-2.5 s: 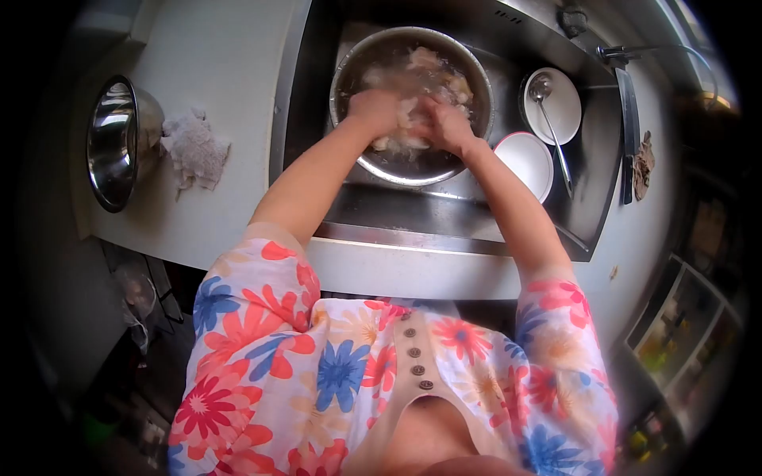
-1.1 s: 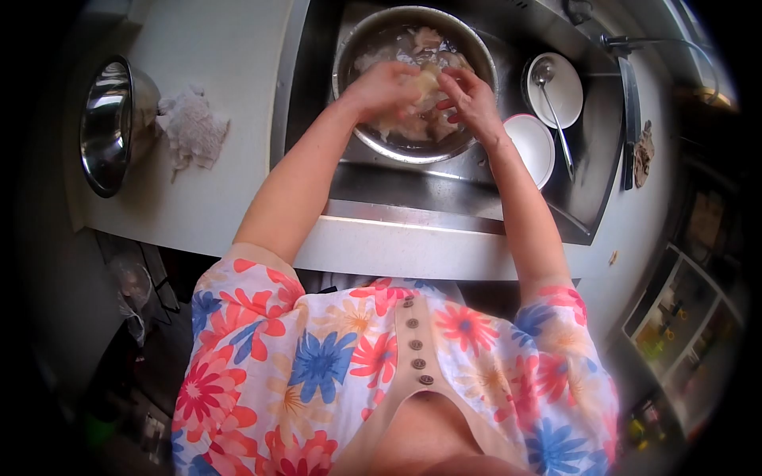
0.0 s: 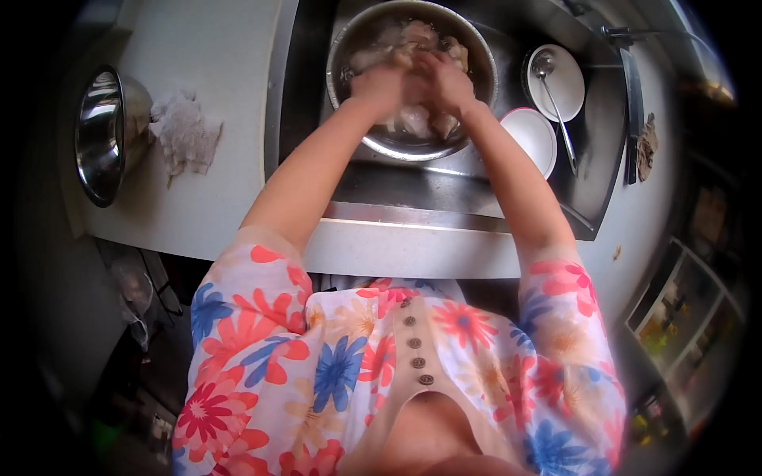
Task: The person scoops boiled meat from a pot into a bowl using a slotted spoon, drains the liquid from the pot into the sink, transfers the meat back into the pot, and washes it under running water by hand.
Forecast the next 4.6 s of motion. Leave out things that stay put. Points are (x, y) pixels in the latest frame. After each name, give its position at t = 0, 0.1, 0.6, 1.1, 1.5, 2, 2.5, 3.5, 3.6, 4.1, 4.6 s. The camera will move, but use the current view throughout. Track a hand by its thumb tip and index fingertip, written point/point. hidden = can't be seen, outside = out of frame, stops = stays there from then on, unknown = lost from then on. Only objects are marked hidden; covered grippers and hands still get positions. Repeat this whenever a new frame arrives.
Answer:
bunch of pale boiled meat pieces: (414, 86) (413, 86) (412, 94) (412, 93) (411, 99) (417, 97) (409, 104) (409, 114) stops
left hand: (404, 102)/(404, 76) (403, 77)/(406, 50) (399, 98)/(420, 50) (401, 86)/(396, 36) (399, 89)/(407, 56) (410, 106)/(407, 62) (404, 81)/(406, 53) (433, 73)/(437, 60) (436, 73)/(440, 60) (443, 69)/(449, 54) (406, 75)/(411, 40)
right hand: (416, 92)/(418, 55) (433, 88)/(431, 53) (430, 102)/(431, 49) (425, 69)/(443, 42) (432, 83)/(430, 57) (427, 70)/(433, 45) (425, 86)/(425, 74) (459, 82)/(441, 66) (463, 76)/(448, 62) (468, 59)/(451, 63) (436, 79)/(447, 54)

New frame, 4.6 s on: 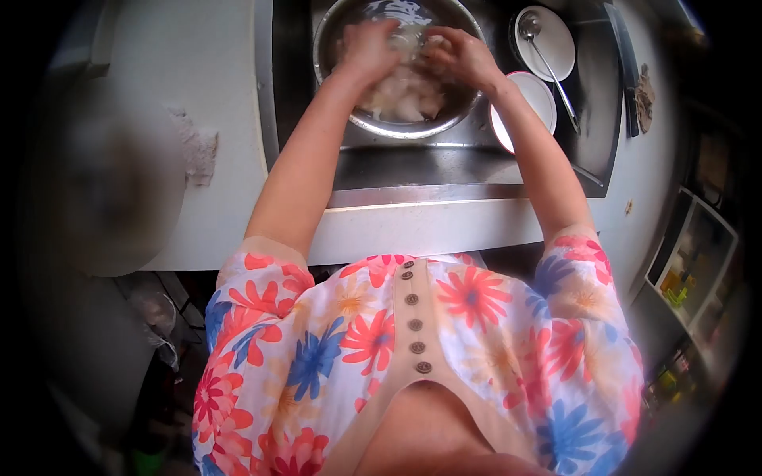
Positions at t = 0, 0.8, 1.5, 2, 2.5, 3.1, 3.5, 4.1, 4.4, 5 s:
bunch of pale boiled meat pieces: (401, 90) (402, 73) (403, 72) (538, 107) (530, 114) (509, 120) (509, 120) (415, 92) (515, 103) (544, 119)
left hand: (395, 55)/(394, 20) (401, 78)/(391, 40) (402, 86)/(396, 47) (535, 131)/(528, 78) (514, 126)/(525, 104) (374, 82)/(372, 64) (402, 99)/(396, 69) (433, 71)/(420, 51) (526, 93)/(500, 47) (523, 119)/(526, 90)
right hand: (426, 54)/(432, 28) (408, 55)/(413, 36) (410, 52)/(410, 39) (543, 103)/(539, 89) (553, 111)/(548, 90) (426, 59)/(422, 46) (412, 92)/(406, 65) (411, 52)/(403, 53) (513, 60)/(500, 50) (555, 101)/(552, 91)

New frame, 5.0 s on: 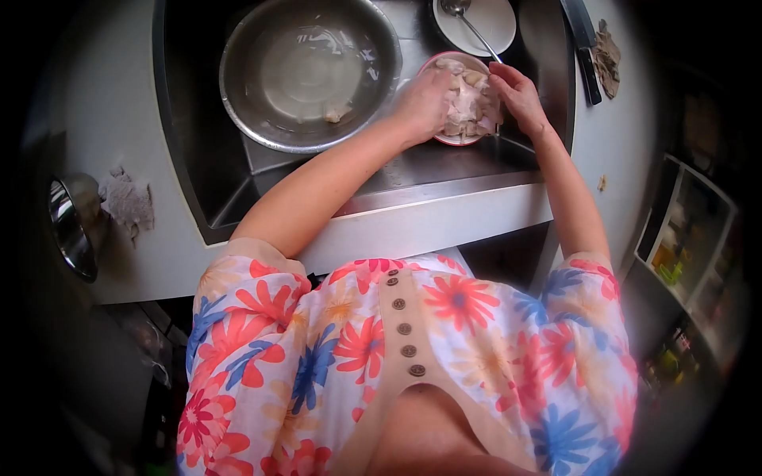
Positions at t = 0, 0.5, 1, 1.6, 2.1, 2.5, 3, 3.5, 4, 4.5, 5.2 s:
small meat piece with yellowish skin: (337, 113) (337, 113) (337, 113) (337, 113) (337, 113) (337, 113) (342, 96) (348, 78) (354, 58) (383, 68) (399, 74)
left hand: (448, 105)/(449, 71) (447, 81)/(448, 67) (357, 47)/(366, 39) (356, 68)/(358, 61) (363, 80)/(364, 74) (352, 87)/(357, 79) (316, 113)/(320, 106) (320, 119)/(320, 112) (320, 119)/(320, 115) (335, 102)/(340, 98) (349, 64)/(347, 60)
right hand: (490, 77)/(490, 67) (493, 89)/(491, 81) (473, 89)/(476, 81) (489, 115)/(492, 103) (497, 102)/(497, 93) (481, 73)/(476, 68) (332, 118)/(331, 105) (338, 129)/(326, 121) (348, 69)/(343, 69) (373, 67)/(365, 58) (397, 40)/(361, 56)

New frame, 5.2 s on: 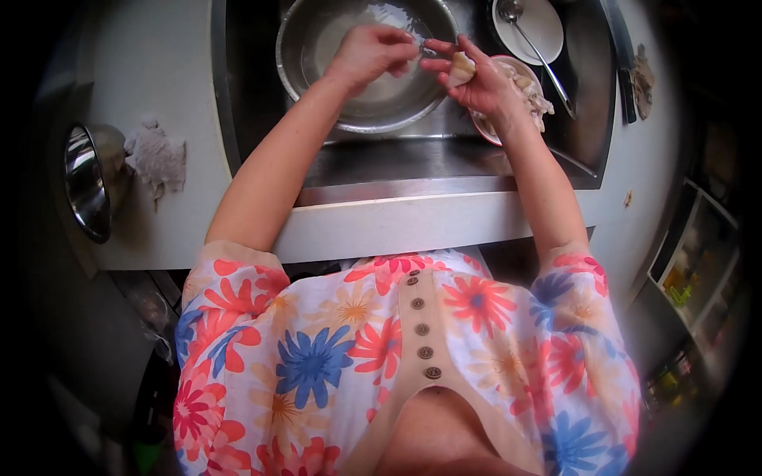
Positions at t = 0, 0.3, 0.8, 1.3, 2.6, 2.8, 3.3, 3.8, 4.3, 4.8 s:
small meat piece with yellowish skin: (461, 68) (440, 75) (402, 76) (400, 85) (397, 71) (401, 69) (398, 65) (404, 62) (400, 71) (398, 65)
left hand: (419, 49)/(416, 46) (408, 67)/(407, 57) (378, 64)/(383, 53) (404, 84)/(397, 64) (392, 75)/(386, 73) (388, 63)/(381, 60) (350, 42)/(348, 44) (389, 53)/(386, 56) (391, 64)/(386, 69) (389, 59)/(386, 67)
right hand: (463, 35)/(427, 45) (443, 40)/(404, 58) (415, 43)/(376, 58) (402, 53)/(378, 63) (405, 39)/(368, 49) (408, 39)/(375, 50) (414, 29)/(377, 44) (413, 33)/(399, 42) (399, 51)/(389, 53) (403, 36)/(387, 48)

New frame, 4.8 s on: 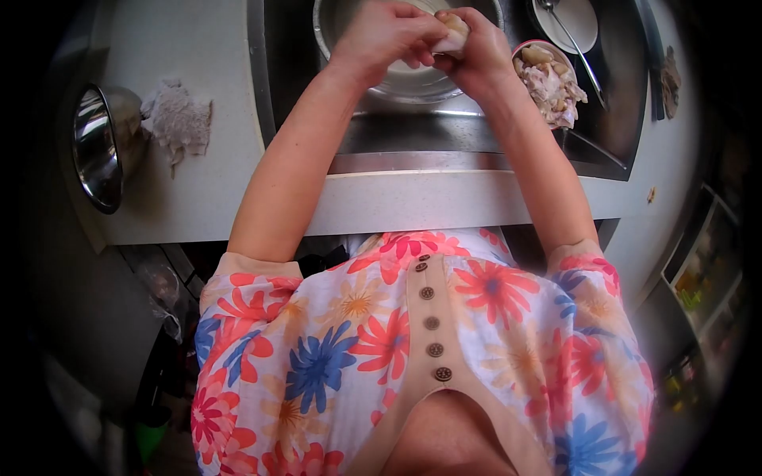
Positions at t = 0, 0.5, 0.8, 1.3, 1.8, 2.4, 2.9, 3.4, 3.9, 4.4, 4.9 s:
large stainless steel basin: (407, 26) (407, 26) (407, 26) (407, 26) (407, 26) (413, 23) (408, 13) (394, 15) outside (406, 14) (396, 20)
small meat piece with yellowish skin: (450, 35) (446, 34) (444, 38) hidden hidden hidden hidden hidden hidden hidden (399, 41)
left hand: (447, 26)/(440, 34) (453, 34)/(438, 39) (438, 22)/(429, 34) (378, 25)/(377, 17) (383, 30)/(383, 17) (333, 37)/(324, 21) (321, 5)/(317, 3) outside outside outside (318, 39)/(309, 24)
right hand: (454, 7)/(437, 18) (447, 12)/(431, 17) (449, 11)/(431, 16) (428, 8)/(433, 11) (437, 39)/(444, 40) (586, 122)/(587, 125) (589, 125)/(588, 120) (587, 122)/(587, 118) (589, 125)/(588, 118) (580, 113)/(578, 114) (467, 30)/(464, 22)

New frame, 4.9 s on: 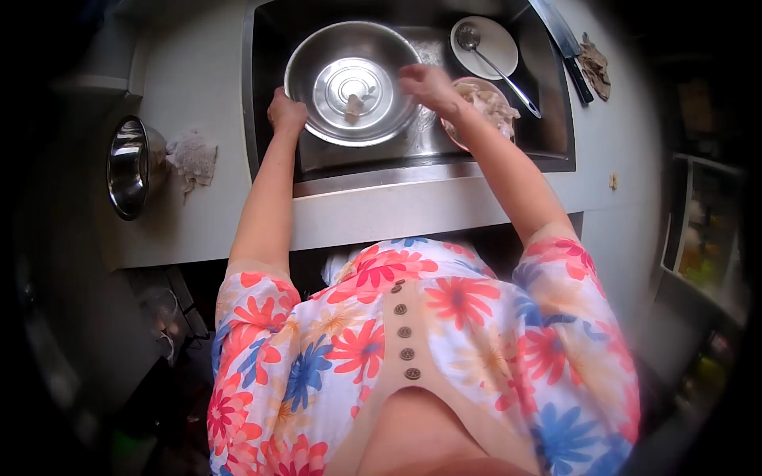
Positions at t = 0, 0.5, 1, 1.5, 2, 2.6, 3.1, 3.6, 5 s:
bunch of pale boiled meat pieces: (486, 112) (486, 112) (479, 112) (479, 110) (417, 61) (468, 114) (470, 114) (468, 113) (342, 92)
left hand: (296, 103)/(289, 92) (334, 87)/(328, 55) (461, 130)/(482, 84) (478, 119)/(484, 89) (419, 84)/(407, 45) (451, 138)/(455, 87) (461, 128)/(460, 81) (461, 119)/(461, 87) (376, 93)/(377, 66)
right hand: (400, 81)/(401, 75) (503, 122)/(503, 92) (492, 132)/(492, 85) (478, 123)/(483, 93) (422, 82)/(422, 49) (472, 121)/(468, 83) (470, 120)/(464, 89) (461, 114)/(457, 89) (460, 102)/(447, 67)

